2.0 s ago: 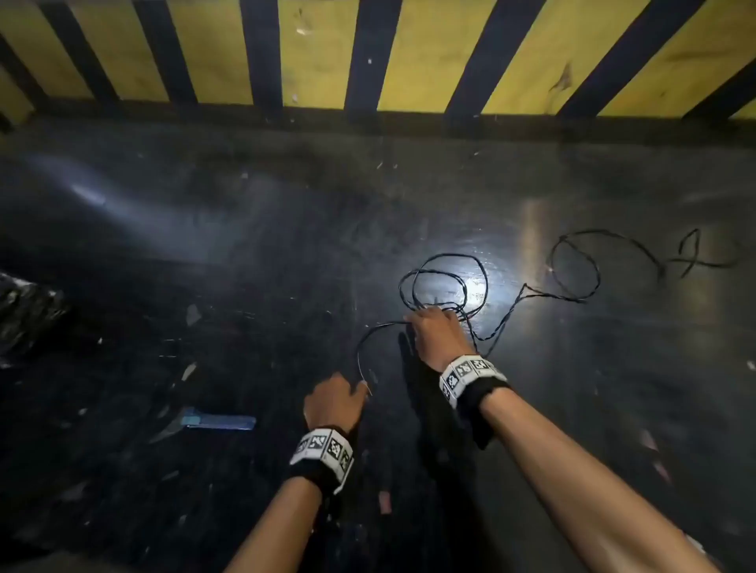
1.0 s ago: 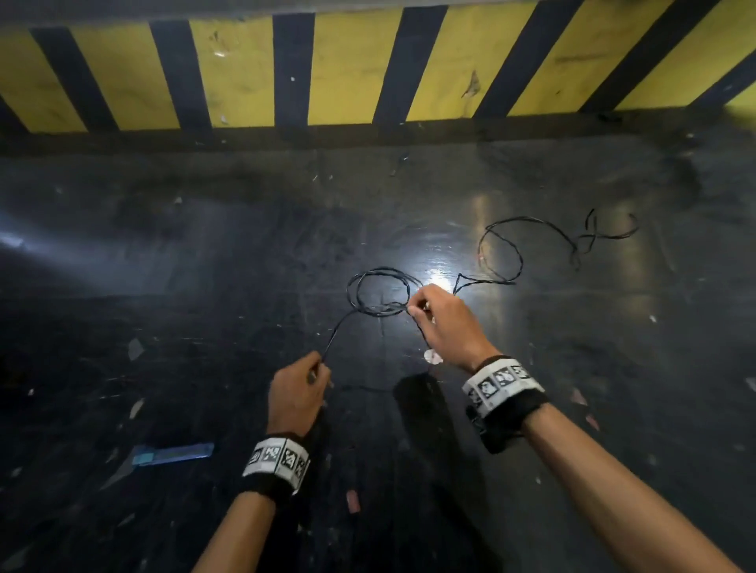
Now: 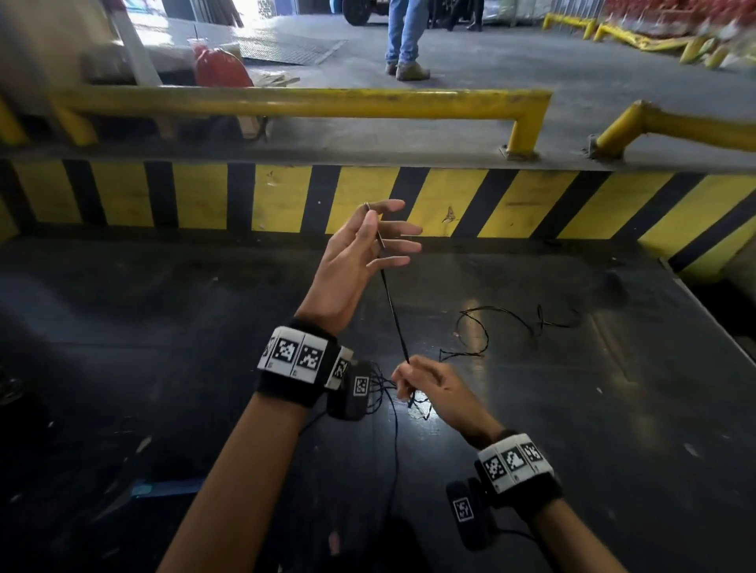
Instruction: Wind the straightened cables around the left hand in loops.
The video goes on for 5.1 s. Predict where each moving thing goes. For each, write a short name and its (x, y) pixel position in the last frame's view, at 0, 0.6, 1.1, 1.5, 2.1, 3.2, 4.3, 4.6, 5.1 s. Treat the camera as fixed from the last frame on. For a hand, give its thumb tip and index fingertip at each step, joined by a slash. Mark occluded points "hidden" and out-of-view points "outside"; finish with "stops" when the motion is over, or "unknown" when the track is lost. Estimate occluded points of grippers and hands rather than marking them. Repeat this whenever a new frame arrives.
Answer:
black cable: (396, 343) (434, 316) (431, 308) (389, 300) (423, 314) (434, 310) (409, 282) (365, 218) (418, 305)
left hand: (371, 216)/(399, 212) (420, 269)/(441, 275) (428, 267)/(458, 272) (380, 223)/(399, 221) (421, 285)/(450, 291) (439, 283)/(467, 276) (401, 252)/(439, 245) (351, 186)/(378, 176) (421, 282)/(446, 282)
right hand: (404, 364)/(395, 383) (443, 287)/(441, 304) (440, 239)/(444, 266) (404, 356)/(405, 392) (433, 228)/(437, 252) (442, 268)/(434, 290) (426, 284)/(410, 293) (402, 349)/(415, 387) (445, 209)/(451, 231)

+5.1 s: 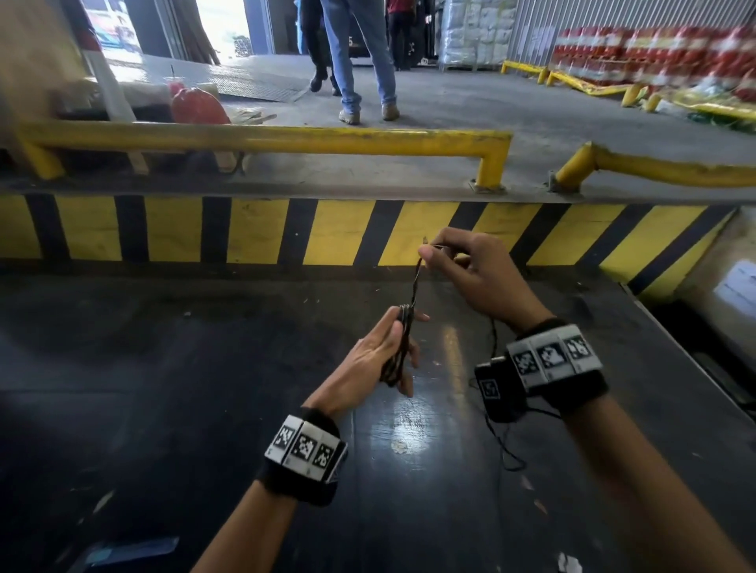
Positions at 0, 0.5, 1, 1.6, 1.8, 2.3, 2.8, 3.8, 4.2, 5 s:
black cable: (398, 343) (353, 287) (396, 343) (378, 288) (370, 295) (410, 340) (358, 252) (401, 292) (404, 324) (431, 369)
left hand: (401, 319)/(425, 319) (336, 263)/(361, 248) (400, 318)/(419, 316) (364, 263)/(392, 247) (369, 270)/(389, 262) (411, 315)/(446, 309) (353, 227)/(376, 214) (395, 261)/(417, 248) (411, 318)/(416, 308) (424, 338)/(467, 336)
right hand: (421, 249)/(427, 269) (375, 376)/(376, 413) (429, 281)/(431, 290) (386, 376)/(384, 401) (395, 366)/(415, 395) (417, 262)/(421, 287) (395, 367)/(411, 407) (411, 355)/(418, 392) (421, 389)/(427, 417) (458, 342)/(442, 346)

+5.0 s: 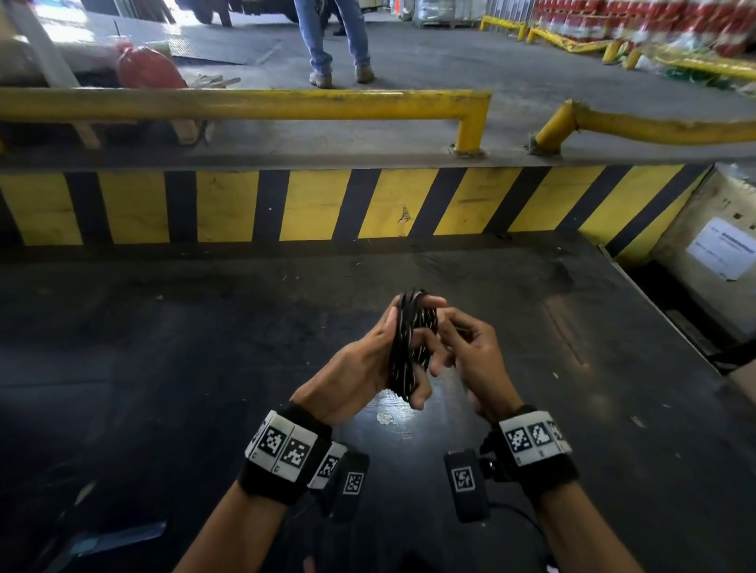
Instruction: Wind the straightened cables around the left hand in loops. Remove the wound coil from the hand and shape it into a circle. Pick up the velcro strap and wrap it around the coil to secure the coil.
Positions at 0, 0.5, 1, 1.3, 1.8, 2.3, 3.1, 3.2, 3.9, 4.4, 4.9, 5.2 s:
black cable: (410, 343) (386, 329) (402, 342) (419, 355) (405, 354) (431, 388) (461, 429) (464, 436) (469, 502) (452, 508) (441, 505) (446, 500)
black velcro strap: hidden hidden hidden hidden hidden hidden hidden hidden (559, 568) (558, 569) (552, 547) (543, 536)
left hand: (400, 311)/(445, 306) (364, 299)/(411, 290) (363, 318)/(403, 320) (412, 339)/(398, 367) (380, 332)/(387, 363) (417, 381)/(409, 356) (466, 384)/(455, 410) (471, 392)/(455, 414) (482, 466)/(460, 479) (461, 472)/(442, 485) (449, 469)/(432, 484) (451, 462)/(435, 478)
right hand: (437, 313)/(421, 318) (417, 347)/(396, 372) (430, 338)/(420, 329) (451, 341)/(445, 325) (435, 351)/(437, 329) (459, 369)/(451, 355) (481, 406)/(475, 386) (483, 414)/(478, 392) (580, 568)/(569, 547) (554, 560)/(555, 567) (542, 546)/(547, 554) (530, 531)/(544, 551)

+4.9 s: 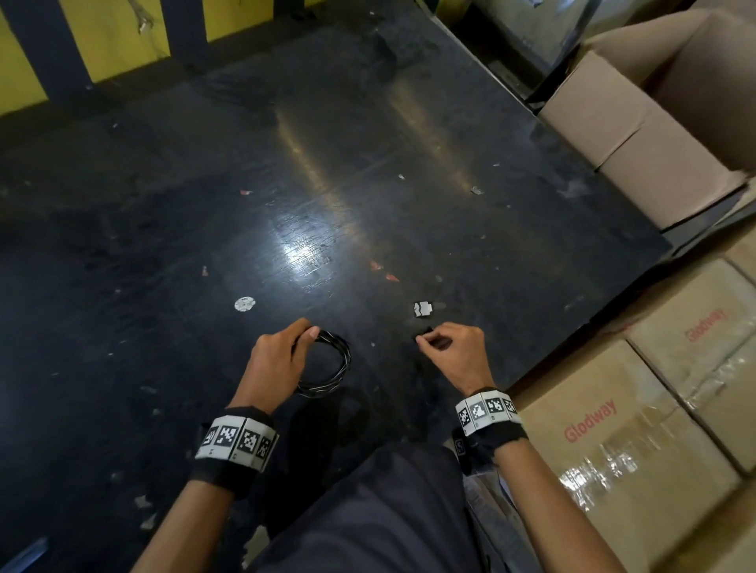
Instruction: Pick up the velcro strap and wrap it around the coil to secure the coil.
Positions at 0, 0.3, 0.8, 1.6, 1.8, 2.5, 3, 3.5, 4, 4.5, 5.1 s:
black cable: (319, 363) (320, 359) (318, 354) (310, 363) (310, 364) (320, 359) (321, 355) (334, 363) (338, 360) (344, 362) (349, 358)
black velcro strap: (426, 336) (416, 333) (407, 317) (382, 314) (383, 315) (352, 297) (338, 299) (340, 321) (342, 322) (348, 326) (364, 316)
left hand: (314, 328)/(303, 351) (312, 323)/(301, 346) (309, 320)/(298, 344) (300, 326)/(291, 351) (299, 327)/(290, 352) (308, 320)/(301, 344) (303, 313)/(300, 340) (319, 317)/(312, 345) (323, 315)/(317, 343) (327, 315)/(320, 342) (336, 311)/(335, 340)
right hand: (419, 339)/(424, 343) (406, 335)/(420, 343) (405, 311)/(412, 329) (385, 320)/(386, 322) (378, 323)/(386, 326) (350, 301)/(365, 297) (349, 303)/(352, 303) (352, 308)/(355, 315) (340, 367)/(347, 317) (341, 354)/(348, 321) (347, 319)/(369, 295)

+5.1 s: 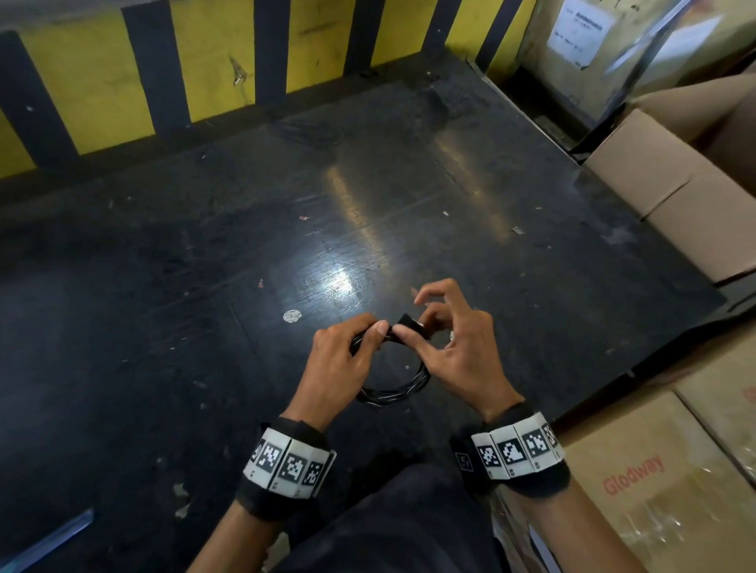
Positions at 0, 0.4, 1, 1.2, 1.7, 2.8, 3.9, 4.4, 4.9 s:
black cable: (391, 365) (389, 363) (369, 285) (388, 281) (385, 329) (391, 348) (363, 358) (360, 364) (366, 366)
black velcro strap: (409, 326) (398, 332) (332, 274) (356, 291) (368, 365) (393, 388) (367, 389) (368, 395) (374, 398)
black velcro strap with white label: hidden hidden hidden hidden hidden hidden (457, 337) (445, 322) (433, 311)
left hand: (383, 321)/(379, 348) (375, 322)/(372, 352) (341, 292)/(363, 295) (370, 313)/(377, 300) (366, 303)/(372, 292) (386, 325)/(384, 303) (355, 333)/(358, 324) stops
right hand: (394, 328)/(415, 308) (395, 312)/(405, 295) (398, 295)/(401, 293) (424, 273)/(420, 262) (401, 295)/(402, 271) (400, 321)/(399, 308) (456, 346)/(452, 327) (438, 325)/(436, 321) (442, 315)/(424, 302)

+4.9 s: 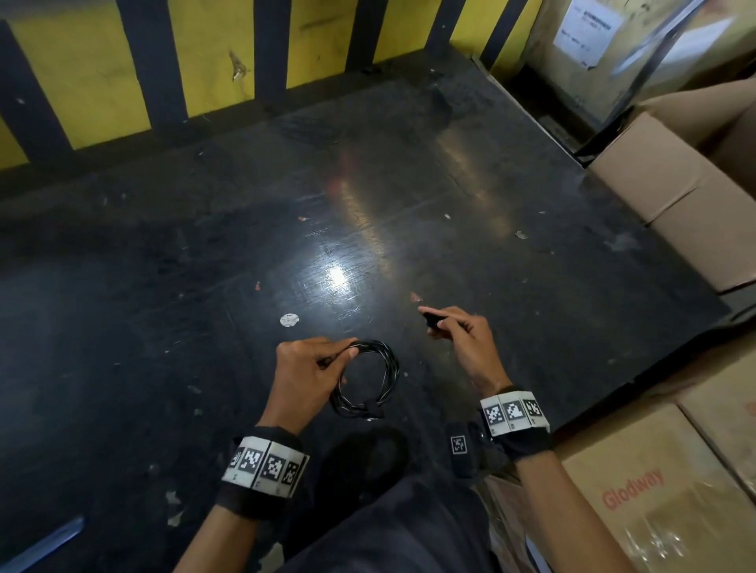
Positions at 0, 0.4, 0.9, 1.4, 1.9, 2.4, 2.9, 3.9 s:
black cable: (364, 378) (370, 379) (367, 379) (368, 384) (364, 388) (364, 385) (370, 386) (375, 392)
black velcro strap: (372, 411) (377, 415) (374, 414) (371, 421) (366, 429) (365, 426) (372, 426) (378, 430)
black velcro strap with white label: (433, 320) (414, 322) (406, 321) (384, 334) (399, 329) (397, 337) (384, 333) (386, 351)
right hand: (443, 324)/(425, 310) (413, 324)/(407, 306) (398, 321)/(407, 317) (383, 328)/(388, 322) (386, 336)/(392, 329) (382, 342)/(384, 331) (381, 324)/(389, 352) (371, 362)/(385, 351)

